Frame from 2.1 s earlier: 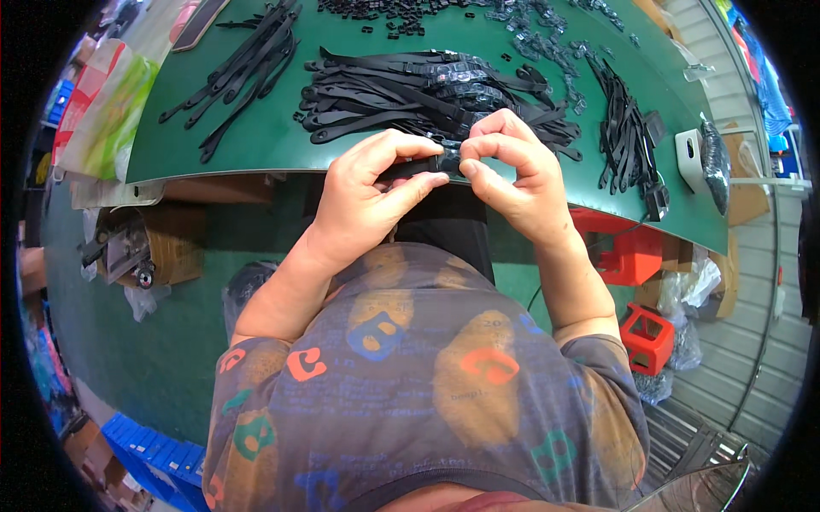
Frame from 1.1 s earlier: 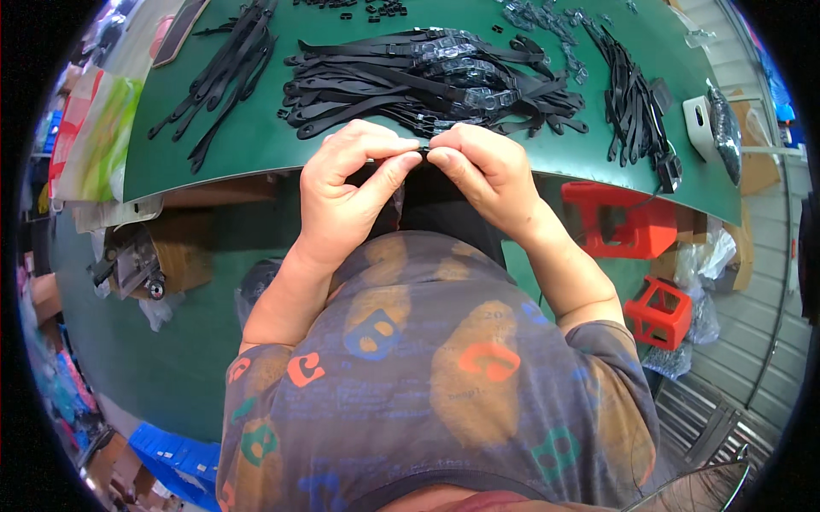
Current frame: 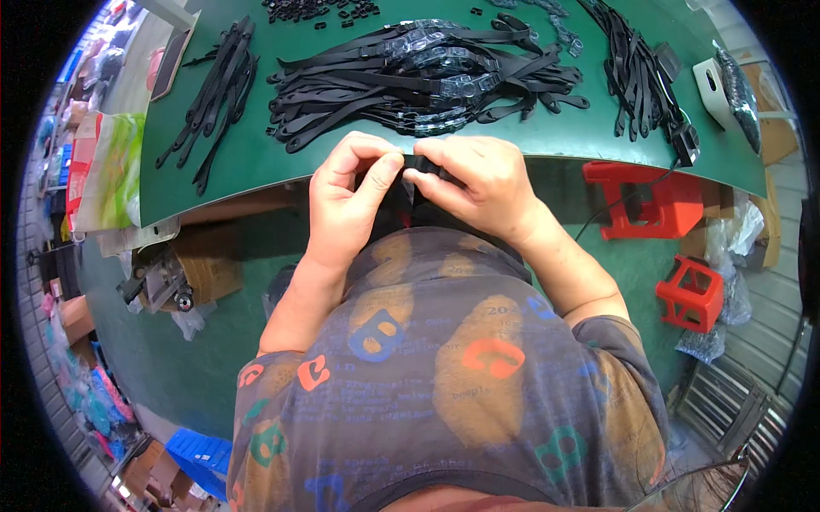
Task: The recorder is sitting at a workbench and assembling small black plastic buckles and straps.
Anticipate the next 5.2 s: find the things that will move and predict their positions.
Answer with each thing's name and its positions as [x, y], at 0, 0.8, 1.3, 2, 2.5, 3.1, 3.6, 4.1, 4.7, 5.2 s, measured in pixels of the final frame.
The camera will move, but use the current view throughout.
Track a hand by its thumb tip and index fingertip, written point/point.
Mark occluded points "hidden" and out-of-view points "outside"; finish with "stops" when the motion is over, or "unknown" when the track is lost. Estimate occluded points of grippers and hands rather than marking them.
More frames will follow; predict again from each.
black strap: [413, 166] [414, 169] [441, 193] [434, 178] [440, 179] [411, 167] hidden hidden hidden [403, 202]
translucent plastic buckle: hidden [445, 165] [456, 192] [455, 176] [460, 175] [432, 155] [407, 154] [403, 160] [418, 161] [431, 171]
black strap: hidden hidden hidden [613, 85] [592, 97] [521, 175] [428, 159] [425, 168] [440, 163] [447, 162]
left hand: [390, 158]/[391, 161] [431, 184]/[428, 154] [448, 207]/[438, 182] [431, 184]/[435, 177] [436, 182]/[440, 175] [411, 155]/[429, 144] [390, 153]/[412, 149] [385, 153]/[404, 162] [404, 162]/[416, 154] [411, 171]/[418, 175]
right hand: [422, 176]/[424, 150] [461, 165]/[456, 144] [458, 170]/[446, 164] [598, 78]/[604, 75] [606, 88]/[595, 56] [526, 139]/[500, 117] [450, 160]/[434, 169] [442, 161]/[427, 177] [443, 165]/[450, 148] [457, 150]/[458, 175]

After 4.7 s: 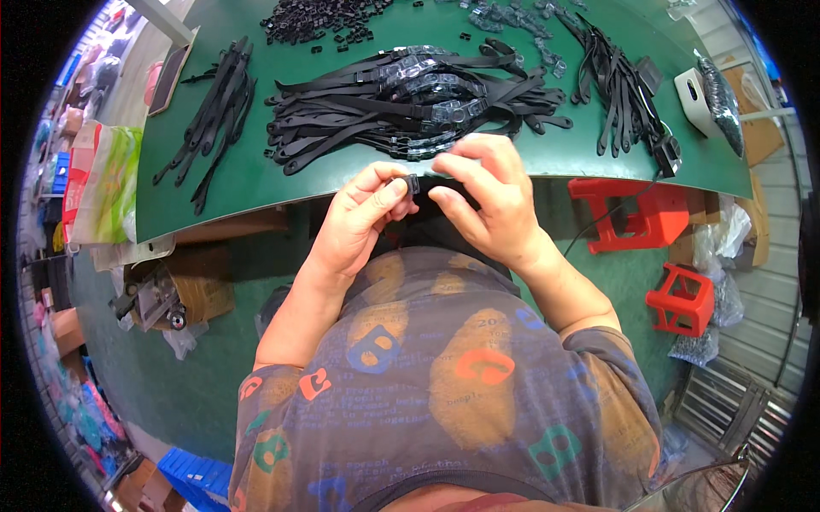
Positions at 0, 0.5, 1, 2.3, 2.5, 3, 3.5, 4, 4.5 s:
translucent plastic buckle: [411, 184] [424, 193] [413, 185] [420, 200] [422, 201] [425, 205] [423, 207] [426, 201] [424, 208]
black strap: [433, 186] [439, 184] [432, 185] [443, 199] [443, 200] [446, 205] [444, 207] [445, 203] [429, 211]
left hand: [398, 185]/[410, 178] [405, 194]/[412, 197] [391, 187]/[404, 155] [404, 198]/[398, 204] [407, 203]/[400, 204] [412, 209]/[407, 207] [411, 205]/[404, 193] [416, 206]/[407, 194] [422, 209]/[415, 198]
right hand: [436, 188]/[442, 171] [448, 174]/[449, 197] [431, 197]/[425, 167] [430, 213]/[416, 188] [432, 215]/[417, 189] [431, 218]/[419, 195] [431, 216]/[415, 194] [429, 218]/[418, 193] [439, 209]/[437, 203]

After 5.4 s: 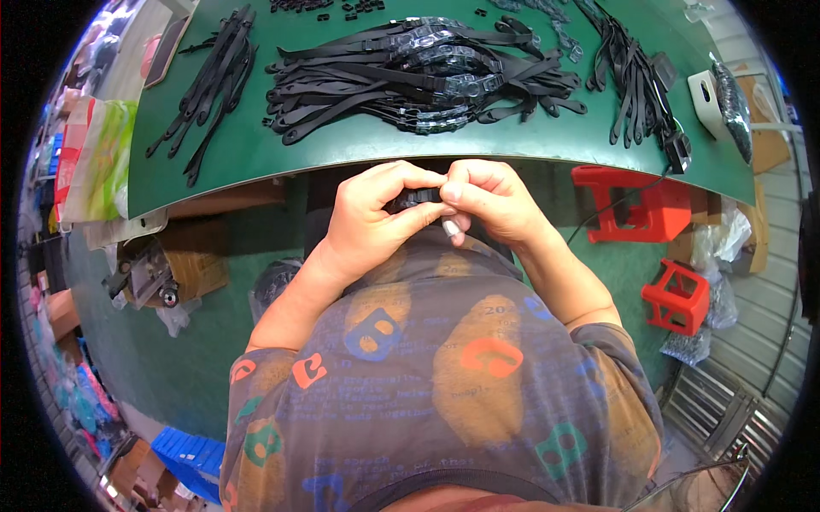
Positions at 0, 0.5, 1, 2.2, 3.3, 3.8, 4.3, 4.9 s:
black strap: [405, 200] [400, 198] [384, 194] [399, 206] hidden hidden hidden hidden
translucent plastic buckle: [427, 196] [421, 193] [409, 186] [422, 172] hidden hidden hidden hidden
black strap: [437, 196] [442, 191] [431, 181] [442, 169] hidden hidden hidden hidden
black strap: hidden hidden hidden hidden [241, 56] [257, 33] [274, 31] [256, 52]
left hand: [438, 207]/[437, 183] [433, 206]/[432, 180] [423, 196]/[425, 154] [405, 179]/[395, 150] [247, 17]/[239, 21] [260, 20]/[252, 23] [273, 30]/[266, 31] [255, 54]/[250, 56]
right hand: [444, 190]/[452, 209] [462, 179]/[462, 201] [449, 170]/[450, 192] [443, 181]/[442, 149] [496, 18]/[496, 9] outside outside outside

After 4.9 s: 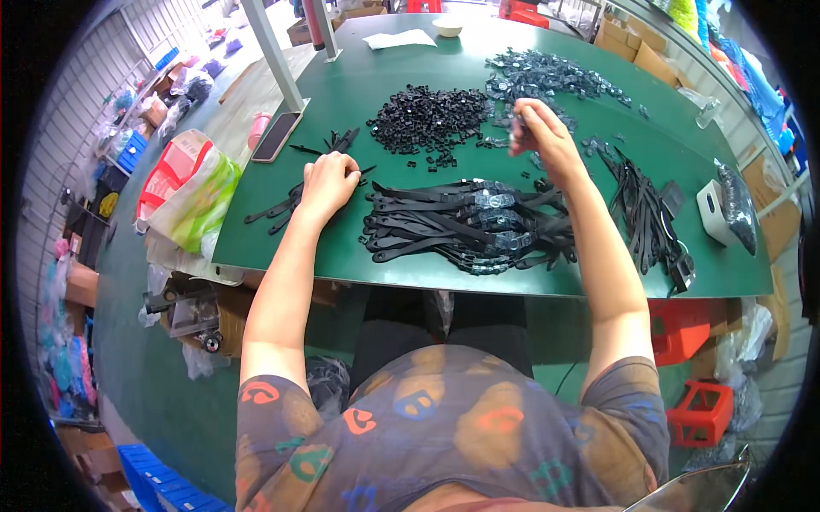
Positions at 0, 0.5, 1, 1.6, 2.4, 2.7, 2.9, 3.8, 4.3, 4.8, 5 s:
black strap: [357, 174] [449, 279] [459, 282] [460, 287] [460, 288] [470, 287] [468, 288] [454, 297] [453, 297] [455, 298] [465, 288]
translucent plastic buckle: [518, 129] [482, 252] [475, 276] [477, 281] [475, 283] [487, 284] [482, 292] stops
left hand: [356, 176]/[352, 175] [437, 282]/[441, 274] [450, 284]/[455, 276] [450, 287]/[454, 280] [462, 308]/[447, 312] [463, 299]/[459, 286] [462, 297]/[461, 277] [464, 294]/[471, 284] stops
right hand: [524, 113]/[512, 116] [478, 212]/[458, 222] [460, 241]/[451, 236] [461, 247]/[451, 239] [475, 247]/[475, 229] [481, 249]/[476, 231] [476, 254]/[468, 236] [472, 248]/[462, 239] [467, 254]/[459, 244] [469, 251]/[462, 240] [470, 249]/[463, 238]

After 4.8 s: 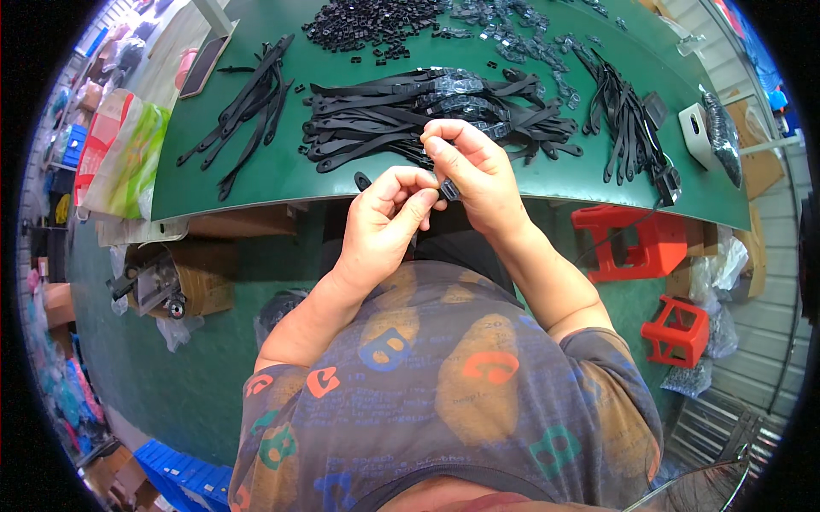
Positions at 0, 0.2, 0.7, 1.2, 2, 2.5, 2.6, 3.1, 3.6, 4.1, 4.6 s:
black strap: [420, 205] [432, 192] [413, 228] [426, 196] [412, 221] [410, 190] [406, 190] [403, 188] [405, 195] [410, 212] [414, 209]
translucent plastic buckle: [450, 189] [452, 190] [450, 182] [440, 189] [425, 186] [436, 183] [433, 180] [430, 178] [426, 181] stops
left hand: [430, 196]/[436, 186] [428, 193]/[434, 181] [427, 191]/[432, 179] [425, 186]/[427, 182] [411, 194]/[409, 209] [429, 199]/[426, 175] [427, 196]/[422, 174] [423, 195]/[418, 173] [428, 206]/[426, 180] [419, 198]/[414, 178] [408, 188]/[410, 178]
right hand: [433, 145]/[422, 134] [434, 143]/[423, 131] [428, 142]/[419, 138] [432, 150]/[429, 134] [438, 165]/[427, 152] [440, 179]/[435, 168] [442, 176]/[439, 166] [442, 175]/[441, 166] [434, 179]/[431, 171] [434, 181]/[433, 190] [424, 197]/[428, 164]

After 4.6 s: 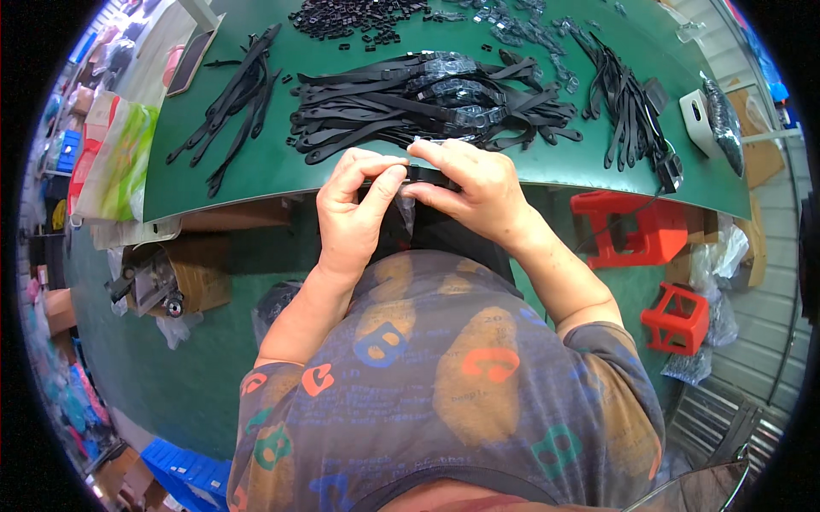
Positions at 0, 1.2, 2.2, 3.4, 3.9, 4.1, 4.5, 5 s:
black strap: [407, 198] [408, 202] [416, 188] [430, 230] [445, 219] [444, 215] [441, 198] hidden
translucent plastic buckle: [418, 173] [415, 172] [444, 182] hidden [446, 188] [465, 200] [455, 189] [424, 178]
black strap: hidden hidden hidden hidden [595, 75] [595, 76] [575, 133] [444, 188]
left hand: [401, 177]/[403, 167] [390, 167]/[396, 161] [429, 201]/[428, 169] [432, 222]/[431, 199] [436, 211]/[449, 206] [436, 207]/[450, 198] [445, 202]/[452, 200] [415, 181]/[425, 193]
right hand: [419, 186]/[422, 152] [422, 184]/[426, 155] [453, 189]/[456, 172] [459, 204]/[448, 190] [604, 51]/[609, 56] [605, 55]/[610, 57] [582, 127]/[567, 122] [455, 179]/[443, 191]

